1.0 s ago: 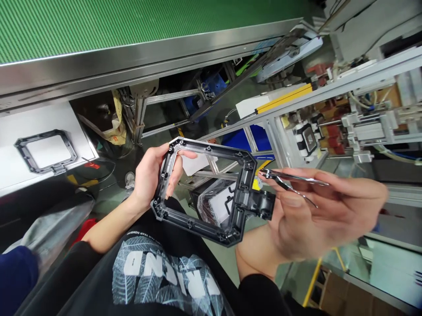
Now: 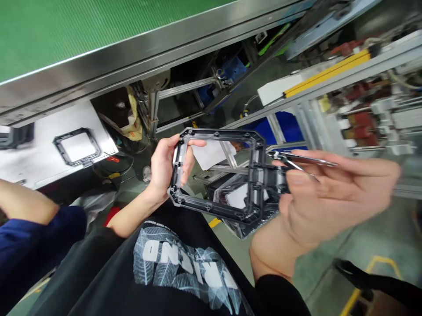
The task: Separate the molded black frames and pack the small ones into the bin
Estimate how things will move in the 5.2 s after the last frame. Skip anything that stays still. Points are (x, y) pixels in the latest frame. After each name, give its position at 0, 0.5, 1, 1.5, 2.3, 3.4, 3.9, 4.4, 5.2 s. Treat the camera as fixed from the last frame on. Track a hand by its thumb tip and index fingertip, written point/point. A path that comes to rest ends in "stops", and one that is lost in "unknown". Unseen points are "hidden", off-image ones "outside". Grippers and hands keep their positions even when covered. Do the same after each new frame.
large black frame with hinge: (218, 176) (226, 177) (204, 164) (127, 159) (105, 158) hidden hidden hidden hidden
metal nippers: (297, 163) (296, 167) (261, 159) (196, 177) (203, 169) (188, 168) (188, 161) (199, 164) (273, 206)
left hand: (179, 128)/(208, 138) (182, 131)/(211, 139) (168, 137)/(191, 146) (142, 160)/(141, 156) (110, 163)/(111, 155) unknown
right hand: (285, 167)/(334, 157) (289, 172)/(321, 165) (254, 164)/(275, 157) (191, 173)/(198, 167) (202, 167)/(205, 163) (186, 166)/(190, 164) (191, 158)/(190, 162) (204, 164)/(201, 166) (286, 211)/(269, 201)

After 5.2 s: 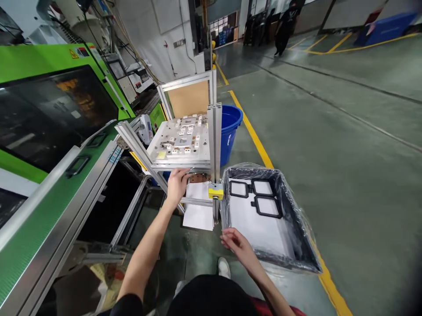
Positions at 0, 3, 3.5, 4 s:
small black frame: (267, 206) (223, 222) (183, 244) (164, 274)
small black frame: (239, 189) (240, 224) (210, 232) (186, 199)
left hand: (189, 175)/(193, 171) (204, 226)/(208, 235) (163, 251)/(171, 255) (157, 277)/(161, 277)
right hand: (224, 234)/(223, 232) (234, 224)/(232, 222) (202, 242)/(197, 227) (165, 218)/(154, 206)

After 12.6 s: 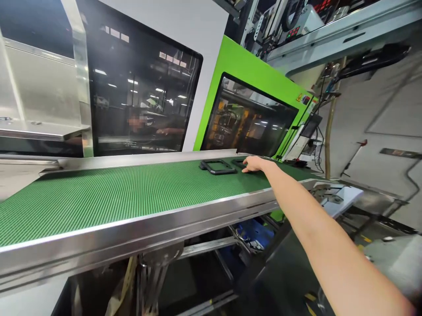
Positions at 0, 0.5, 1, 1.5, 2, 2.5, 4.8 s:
black molded frame: (218, 166) (211, 166) (200, 167) outside outside outside hidden
black molded frame: (244, 163) (225, 164) (196, 165) outside outside outside hidden

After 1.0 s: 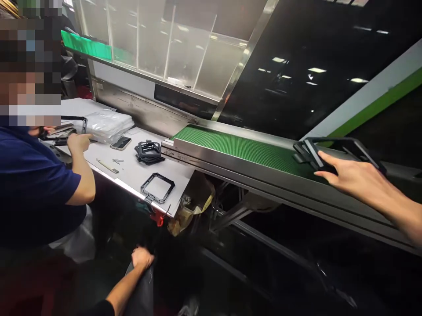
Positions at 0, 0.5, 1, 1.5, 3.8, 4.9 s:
black molded frame: (340, 160) (258, 263) (221, 289) outside outside (167, 254)
black molded frame: (342, 154) (265, 255) (235, 300) outside outside outside
right hand: (317, 169)/(320, 150) (264, 291)/(264, 273) (226, 314)/(226, 303) outside outside outside

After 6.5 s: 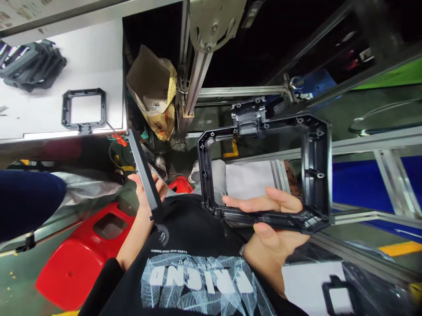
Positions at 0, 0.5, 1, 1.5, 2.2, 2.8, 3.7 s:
black molded frame: (146, 180) (153, 181) (168, 187) (193, 179) (192, 188) (174, 178) (164, 170)
black molded frame: (264, 174) (233, 175) (212, 175) (198, 176) (199, 188) (178, 178) (167, 167)
left hand: (129, 169)/(144, 173) (136, 170)/(145, 173) (133, 175)/(153, 176) (162, 170)/(170, 165) (175, 168)/(187, 173) (167, 171)/(171, 169) (163, 165)/(166, 162)

